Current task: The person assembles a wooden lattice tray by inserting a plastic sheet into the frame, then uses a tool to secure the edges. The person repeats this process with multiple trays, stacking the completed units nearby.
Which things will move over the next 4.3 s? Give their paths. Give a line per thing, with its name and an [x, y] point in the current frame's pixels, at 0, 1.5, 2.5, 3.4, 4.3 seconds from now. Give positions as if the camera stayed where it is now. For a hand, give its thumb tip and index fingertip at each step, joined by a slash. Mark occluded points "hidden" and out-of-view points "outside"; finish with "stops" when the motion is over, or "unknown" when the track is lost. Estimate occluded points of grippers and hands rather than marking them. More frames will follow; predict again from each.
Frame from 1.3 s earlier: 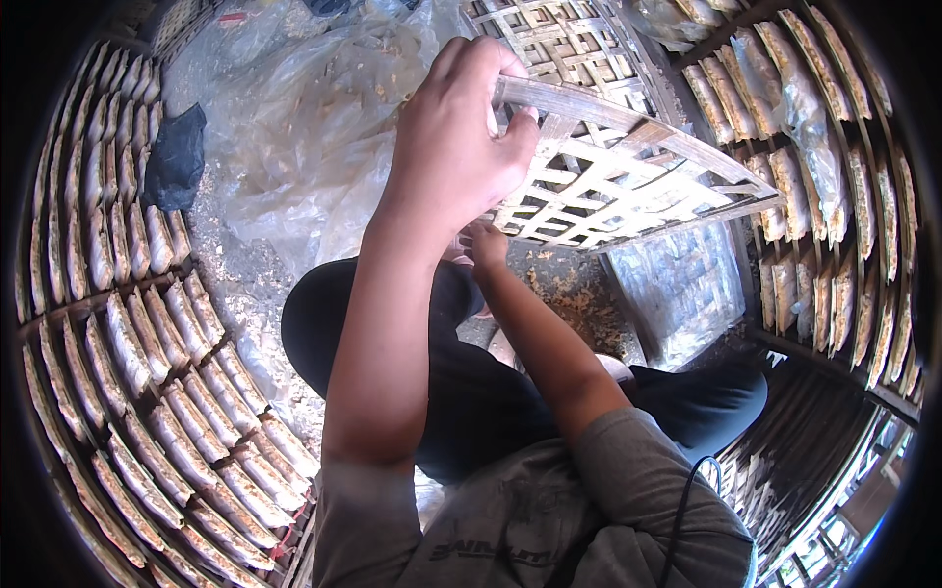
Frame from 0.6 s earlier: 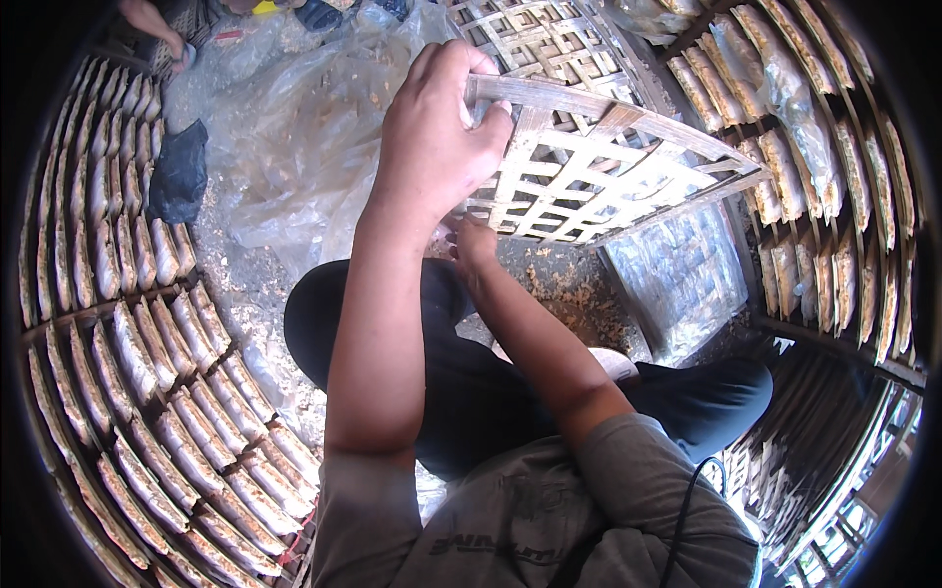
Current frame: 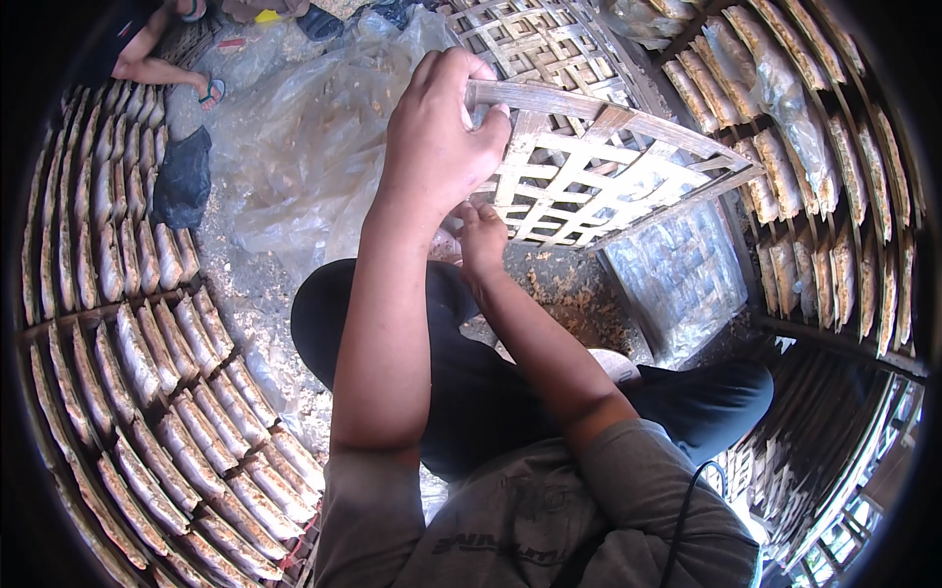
woven bamboo lattice tray: [589, 176] [655, 180] [687, 288] [663, 267] [648, 248]
right hand: [465, 206]/[466, 198] [549, 200]/[555, 153] [783, 346]/[776, 351] [731, 346]/[726, 346] [724, 332]/[720, 335]

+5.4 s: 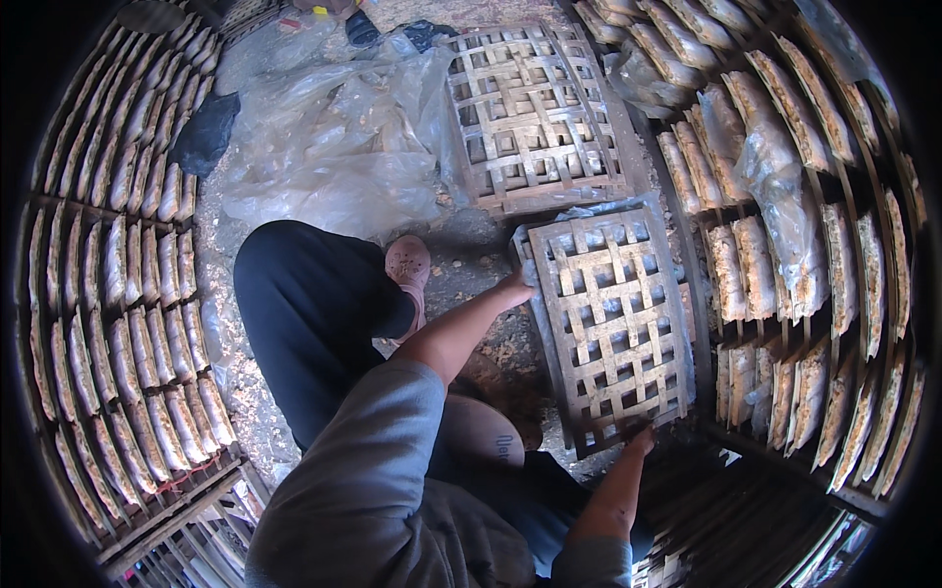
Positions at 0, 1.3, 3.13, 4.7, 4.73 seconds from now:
woven bamboo lattice tray: [611, 323] [628, 333] stops
clear plastic sheet: hidden [390, 213] [451, 249] [632, 351] [631, 351]
left hand: [534, 293]/[528, 267] [480, 202]/[541, 178] [365, 26]/[406, 10] [608, 192]/[623, 202] [607, 197]/[624, 209]
right hand: [646, 420]/[643, 420] [534, 230]/[547, 203] [567, 298]/[591, 282] [695, 394]/[696, 389] [693, 394]/[695, 389]

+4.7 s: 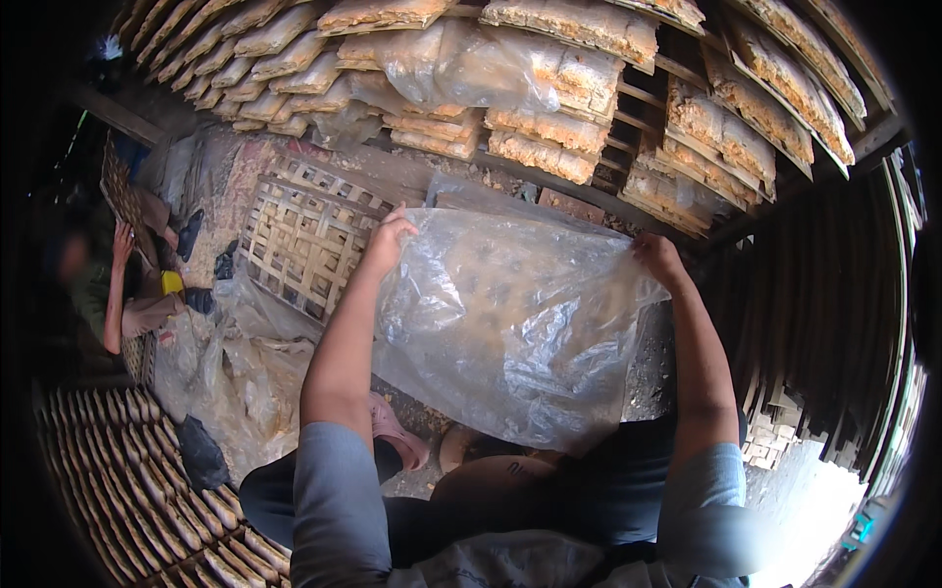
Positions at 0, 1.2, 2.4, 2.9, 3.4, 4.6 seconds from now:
clear plastic sheet: [511, 320] [505, 288] [505, 301] stops
worn bamboo lattice tray: [309, 238] [309, 238] [264, 239] [244, 309] [303, 319] [271, 414]
left hand: [391, 237]/[408, 228] [431, 319]/[420, 298] [263, 264]/[270, 263] [142, 312]/[162, 308] [202, 361]/[208, 358] [136, 379]/[146, 370]
right hand: [637, 251]/[634, 245] [609, 297]/[621, 278] [465, 400]/[464, 379] [294, 347]/[290, 326] [385, 311]/[383, 281] [486, 412]/[490, 394]

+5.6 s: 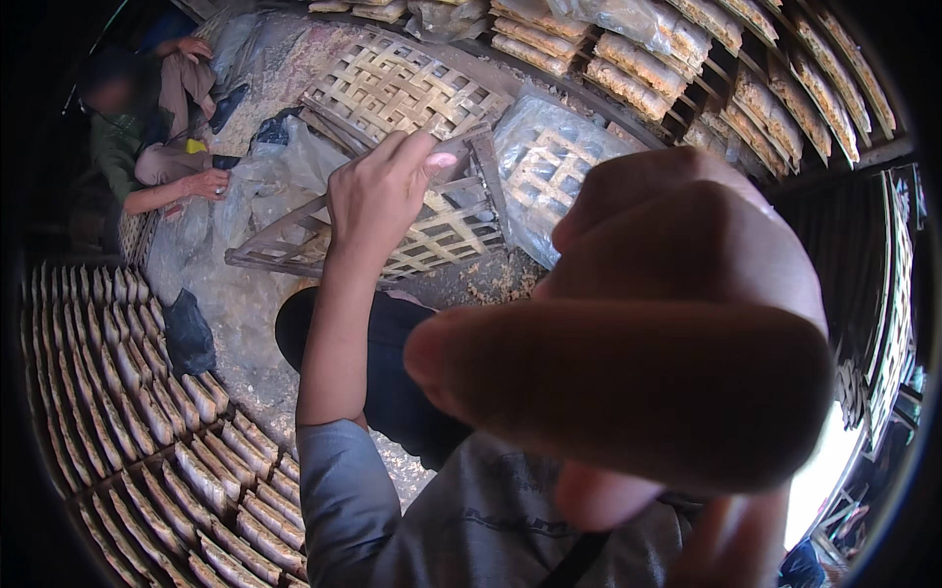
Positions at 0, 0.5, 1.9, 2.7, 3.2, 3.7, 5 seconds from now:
worn bamboo lattice tray: [419, 218] [454, 222] [435, 216] [438, 209] [427, 214] [424, 216] [431, 210]
left hand: [437, 159]/[428, 147] [467, 160]/[459, 153] [501, 381]/[486, 362] [393, 455]/[383, 448] [373, 448]/[365, 441] [364, 436]/[357, 428] [290, 390]/[284, 383]
right hand: [536, 507]/[496, 447] [583, 533]/[542, 528] [503, 192]/[469, 139] [498, 196]/[471, 141] [503, 194]/[472, 138] [502, 189]/[473, 137] [527, 166]/[498, 118]

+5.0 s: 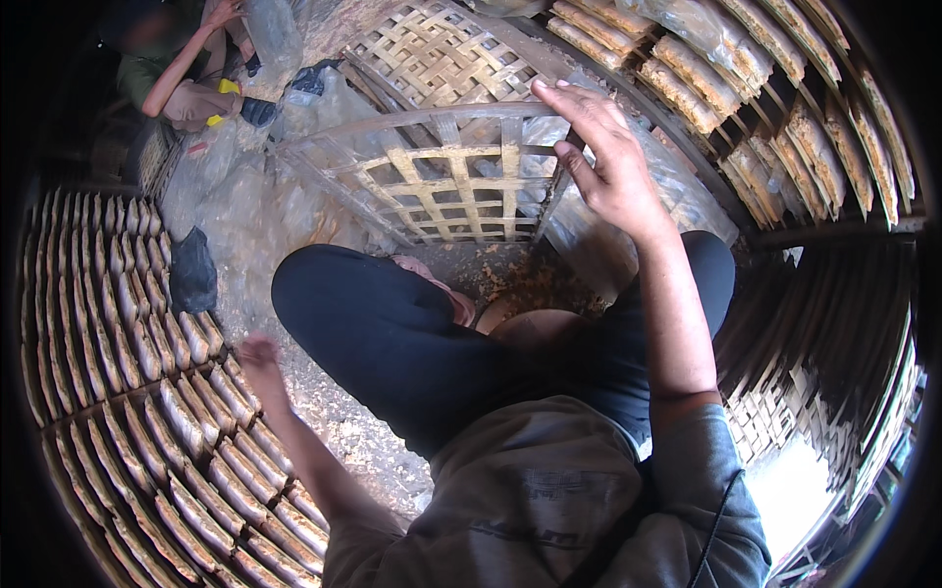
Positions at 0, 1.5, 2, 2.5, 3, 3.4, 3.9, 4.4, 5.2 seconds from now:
left hand: [278, 351]/[274, 343] [496, 137]/[481, 129] [493, 135]/[485, 120] [494, 134]/[483, 120] [494, 127]/[478, 122] [494, 129]/[485, 111] [490, 128]/[478, 116] stops
right hand: [559, 147]/[536, 90] [573, 150]/[615, 108] [567, 166]/[610, 121] [554, 186]/[584, 146] [557, 180]/[588, 156] [553, 190]/[575, 167] [550, 193]/[562, 191] [541, 201]/[561, 189] [546, 192]/[571, 180]

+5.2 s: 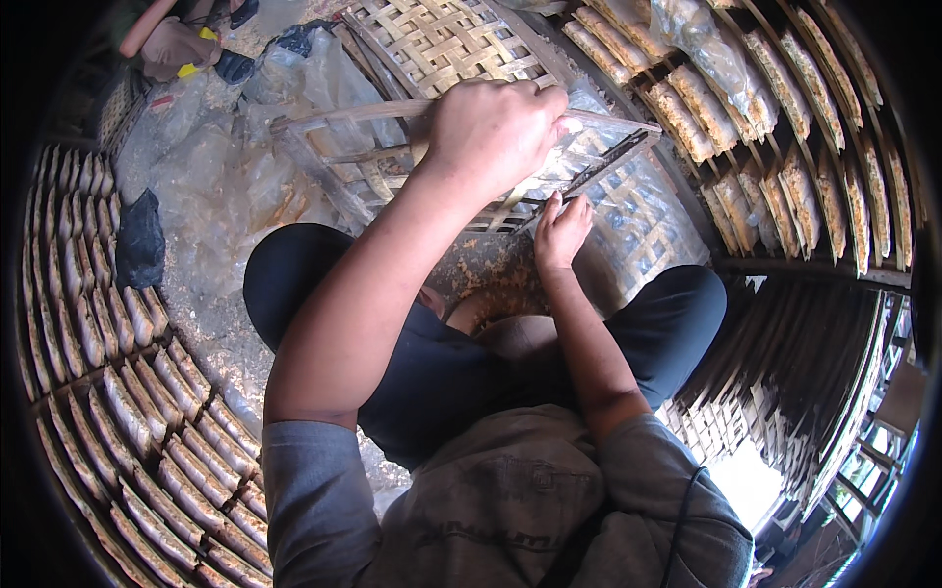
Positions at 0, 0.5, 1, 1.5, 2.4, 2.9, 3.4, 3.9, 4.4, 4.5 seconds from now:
worn bamboo lattice tray: [459, 171] [458, 173] [461, 169] [460, 170] [448, 176] [444, 174] [455, 169] [460, 160] [465, 154] [467, 152]
left hand: [557, 127]/[542, 116] [561, 129]/[542, 119] [562, 128]/[548, 115] [560, 124]/[543, 113] [557, 135]/[543, 124] [561, 125]/[542, 116] [561, 119]/[554, 116] [547, 119]/[544, 113] [555, 121]/[550, 131] [559, 119]/[556, 128]
right hand: [553, 198]/[579, 190] [547, 204]/[580, 192] [537, 223]/[567, 205] [546, 210]/[574, 198] [540, 216]/[559, 208] [537, 218]/[548, 217] [541, 216]/[558, 209] [531, 231]/[538, 230] [539, 236]/[545, 231] [536, 238]/[545, 231]

